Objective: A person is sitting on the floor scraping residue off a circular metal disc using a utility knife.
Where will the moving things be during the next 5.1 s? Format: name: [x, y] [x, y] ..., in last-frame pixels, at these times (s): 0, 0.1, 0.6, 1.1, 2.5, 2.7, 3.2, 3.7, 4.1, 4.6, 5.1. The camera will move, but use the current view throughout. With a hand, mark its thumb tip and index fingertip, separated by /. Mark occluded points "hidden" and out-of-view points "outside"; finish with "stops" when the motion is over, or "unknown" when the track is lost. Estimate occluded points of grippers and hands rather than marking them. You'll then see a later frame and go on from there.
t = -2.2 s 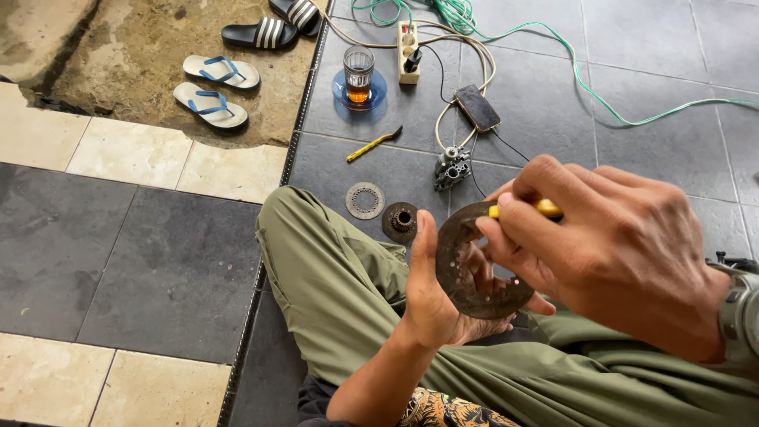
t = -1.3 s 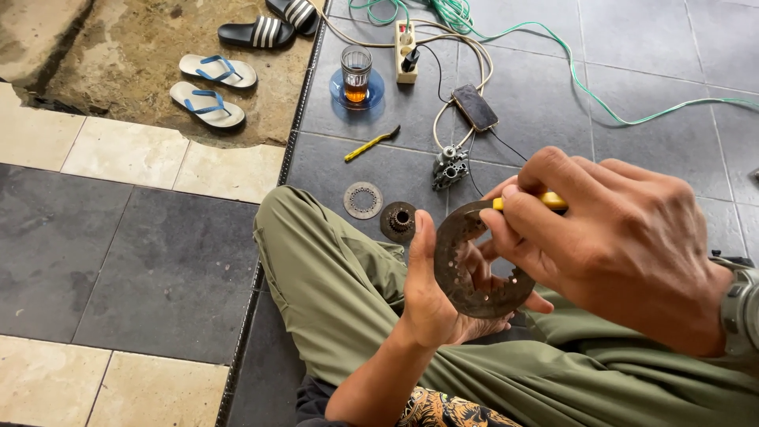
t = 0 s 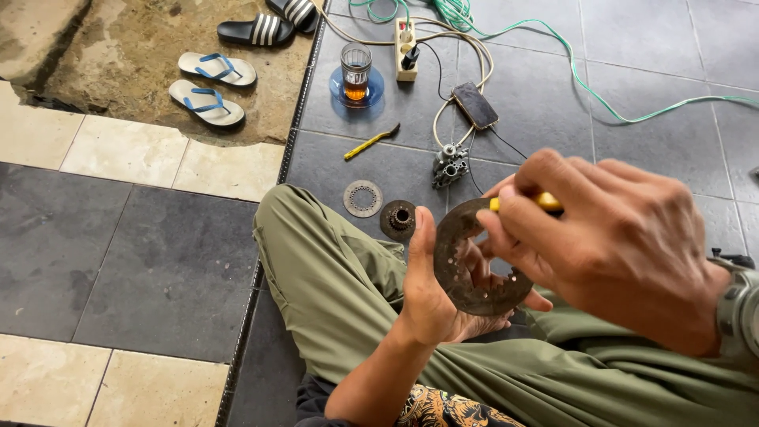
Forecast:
yellow utility knife: [527, 203] [528, 197] [513, 203] [515, 209] [517, 210] [516, 214] [519, 215] [535, 196] [531, 209] [535, 217] [538, 222]
left hand: [417, 209]/[518, 198] [417, 210]/[514, 189] [408, 209]/[502, 175] [407, 217]/[495, 179] [415, 218]/[506, 222] [412, 211]/[505, 177] [417, 216]/[515, 210] [417, 211]/[518, 194] [424, 211]/[521, 202] [420, 209]/[519, 204] [429, 210]/[525, 220]
right hand: [491, 210]/[523, 212] [497, 204]/[528, 209] [501, 216]/[514, 198] [489, 223]/[527, 228] [489, 224]/[542, 242] [487, 230]/[538, 241] [488, 234]/[532, 244] [513, 202]/[553, 218] [498, 226]/[546, 238] [510, 228]/[545, 236] [520, 238]/[549, 242]

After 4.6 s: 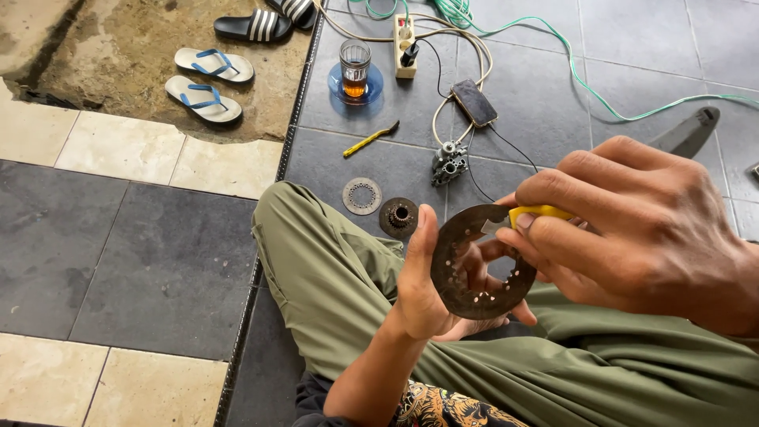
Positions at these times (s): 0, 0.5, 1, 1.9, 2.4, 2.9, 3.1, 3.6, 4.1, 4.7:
large dark metal disc with toothed hole: [484, 262] [489, 266] [493, 268] [491, 270] [490, 268] [497, 272] [495, 269] stops
yellow utility knife: [537, 215] [539, 220] [541, 221] [544, 223] [542, 224] [545, 224] [547, 222] [540, 227] [546, 223] [608, 161]
left hand: [420, 206]/[519, 202] [429, 208]/[526, 218] [438, 211]/[530, 229] [434, 208]/[531, 232] [435, 209]/[526, 222] [443, 211]/[539, 237] [438, 207]/[535, 236] [440, 209]/[533, 236] [436, 206]/[534, 237] [448, 214]/[550, 205]
right hand: [511, 226]/[546, 234] [521, 236]/[550, 240] [532, 247]/[536, 238] [526, 244]/[552, 238] [527, 249]/[542, 239] [537, 250]/[542, 237] [535, 249]/[549, 237] [533, 251]/[532, 238] [530, 255]/[548, 235] [567, 176]/[625, 178]

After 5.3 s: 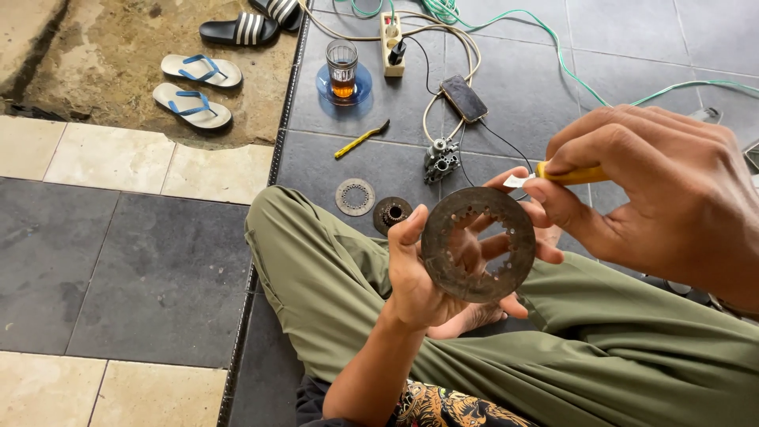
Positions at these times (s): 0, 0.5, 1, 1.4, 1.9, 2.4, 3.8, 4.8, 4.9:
large dark metal disc with toothed hole: [478, 244] [473, 238] [467, 234] [469, 237] [457, 233] [452, 229] [449, 230] stops
yellow utility knife: [569, 173] [516, 214] [475, 267] [476, 262] [467, 263] [462, 264] stops
left hand: [429, 205]/[516, 171] [407, 190]/[509, 172] [408, 197]/[497, 166] [404, 200]/[503, 170] [384, 208]/[483, 168] [379, 208]/[474, 162] [381, 214]/[466, 161] [383, 215]/[476, 168] [382, 214]/[474, 168]
right hand: [534, 186]/[571, 170] [508, 236]/[522, 214] [483, 291]/[507, 282] [485, 286]/[514, 283] [474, 285]/[498, 287] [467, 281]/[491, 283] stops

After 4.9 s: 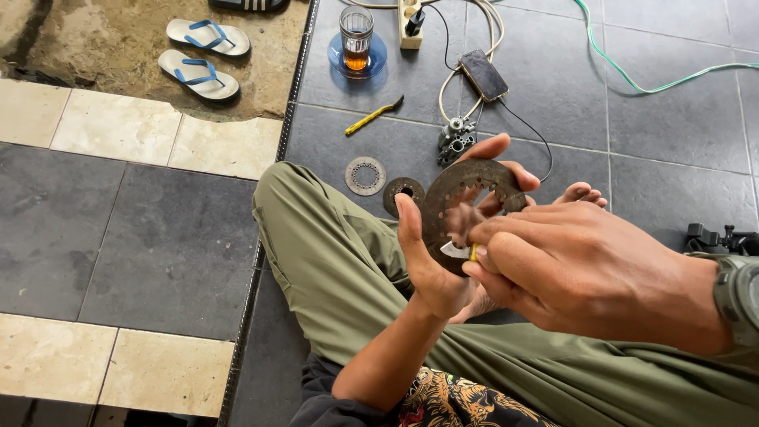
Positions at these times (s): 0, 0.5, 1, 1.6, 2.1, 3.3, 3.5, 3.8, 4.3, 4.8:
right hand: [485, 272]/[512, 274] [485, 276]/[517, 274] [478, 268]/[512, 272] [485, 268]/[514, 270] [479, 267]/[507, 264] [485, 269]/[525, 272] [484, 268]/[513, 261] [482, 262]/[517, 265] [483, 256]/[516, 255] [485, 259]/[513, 258]

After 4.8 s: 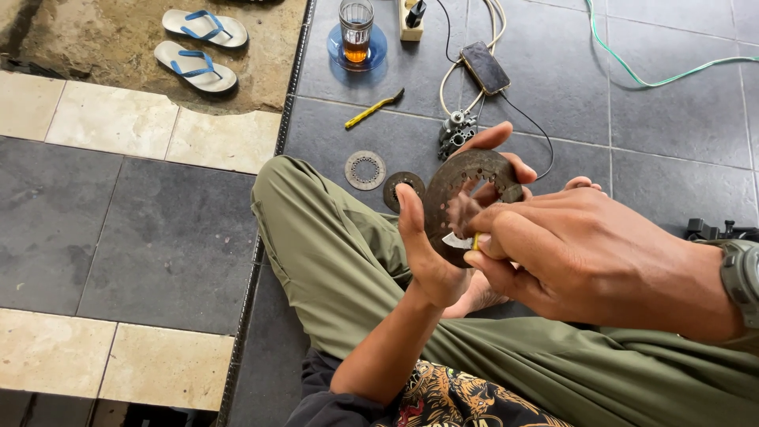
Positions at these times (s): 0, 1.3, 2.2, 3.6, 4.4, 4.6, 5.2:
yellow utility knife: [483, 242] [478, 243] [479, 240] [477, 238] [481, 236] [499, 221] [561, 214]
left hand: [398, 186]/[505, 135] [402, 187]/[504, 136] [399, 190]/[498, 135] [397, 187]/[499, 136] [401, 189]/[500, 135] [394, 188]/[494, 131] [394, 197]/[476, 120]
right hand: [487, 256]/[516, 255] [483, 261]/[519, 268] [482, 256]/[507, 253] [482, 254]/[509, 250] [485, 253]/[516, 251] [494, 247]/[529, 226] [539, 236]/[573, 192]

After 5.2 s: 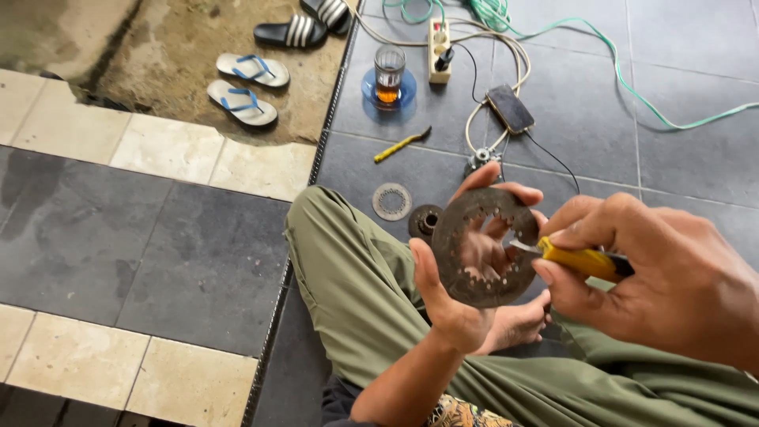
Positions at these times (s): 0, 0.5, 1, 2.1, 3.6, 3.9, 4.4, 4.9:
large dark metal disc with toothed hole: [485, 247] [483, 243] [481, 240] [453, 233] [444, 249] [444, 253] stops
yellow utility knife: [574, 257] [550, 304] [561, 330] [539, 254] [521, 267] stops
left hand: [415, 237]/[491, 168] [415, 231]/[491, 167] [410, 227]/[490, 165] [399, 232]/[442, 161] [393, 272]/[414, 197] [395, 277]/[413, 203] stops
right hand: [554, 277]/[585, 237] [536, 328]/[484, 251] [561, 335]/[506, 296] [536, 270]/[523, 238] [506, 270]/[533, 268] stops

